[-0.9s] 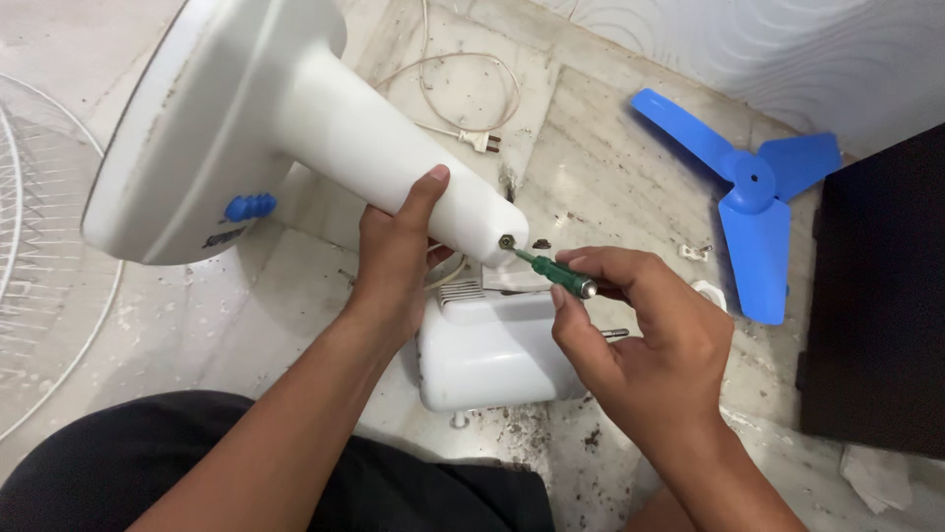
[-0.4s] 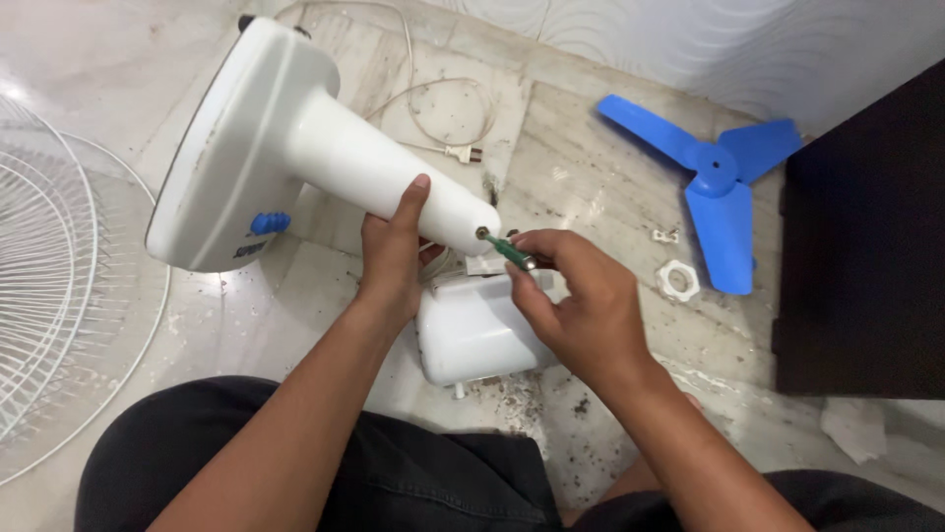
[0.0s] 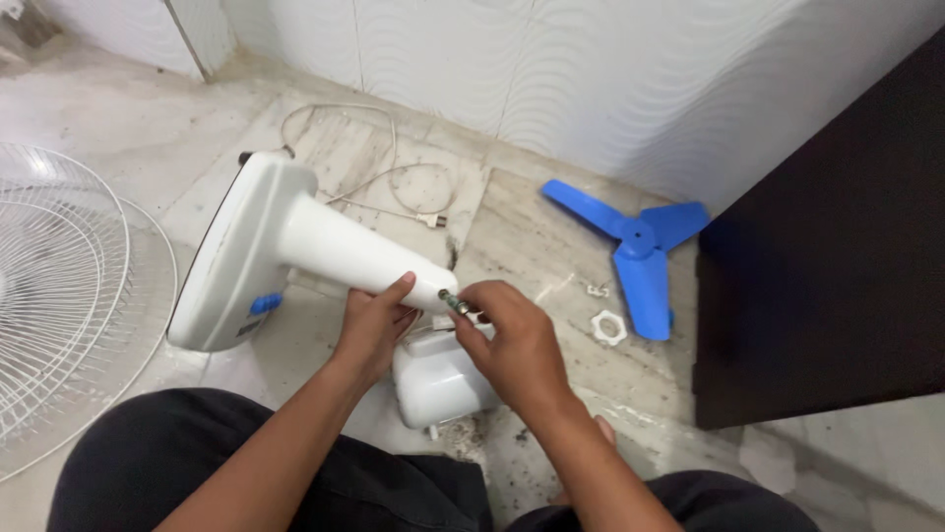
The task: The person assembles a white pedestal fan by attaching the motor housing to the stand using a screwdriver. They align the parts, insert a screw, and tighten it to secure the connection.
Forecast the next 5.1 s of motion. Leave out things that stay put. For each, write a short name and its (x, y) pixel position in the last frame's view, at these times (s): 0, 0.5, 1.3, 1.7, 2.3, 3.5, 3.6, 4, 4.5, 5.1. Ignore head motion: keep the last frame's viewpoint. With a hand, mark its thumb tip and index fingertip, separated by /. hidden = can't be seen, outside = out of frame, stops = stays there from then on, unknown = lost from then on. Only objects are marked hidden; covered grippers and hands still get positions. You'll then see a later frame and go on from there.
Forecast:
green screwdriver: (458, 304) (468, 307) (441, 287) (438, 291) (446, 294) stops
small metal screw: (444, 294) (448, 313) (416, 292) (417, 289) (422, 290) (423, 291) (424, 291) (421, 290) (425, 296) (422, 299)
left hand: (410, 276)/(406, 271) (417, 285)/(411, 278) (406, 282)/(399, 280) (404, 281)/(393, 278) (404, 282)/(391, 279) (405, 283)/(394, 279) (405, 283)/(394, 278) (405, 281)/(393, 278) (404, 287)/(423, 292) (392, 278)/(421, 285)
right hand: (457, 324)/(463, 299) (470, 315)/(478, 292) (455, 290)/(452, 268) (447, 302)/(450, 285) (457, 308)/(463, 294) (451, 311)/(456, 298) (455, 312)/(460, 294) (452, 306)/(456, 281) (454, 301)/(460, 275) (456, 295)/(457, 276)

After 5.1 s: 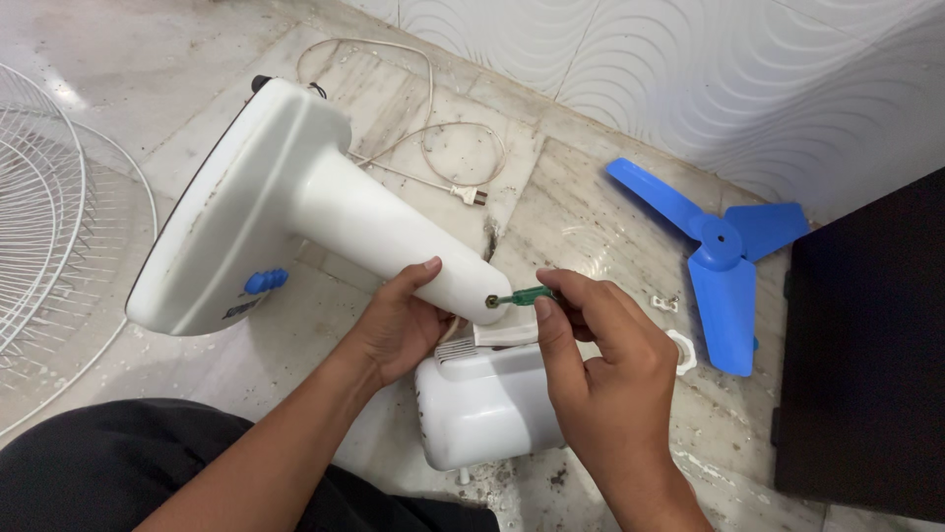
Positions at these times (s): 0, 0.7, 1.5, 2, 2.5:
green screwdriver: (529, 297) (521, 300) (515, 304) (508, 305) (498, 301)
left hand: (437, 257)/(467, 266) (426, 253)/(458, 245) stops
right hand: (541, 302)/(544, 275) (534, 304)/(547, 270) (519, 314)/(536, 290) (521, 320)/(519, 293) (511, 325)/(509, 299)

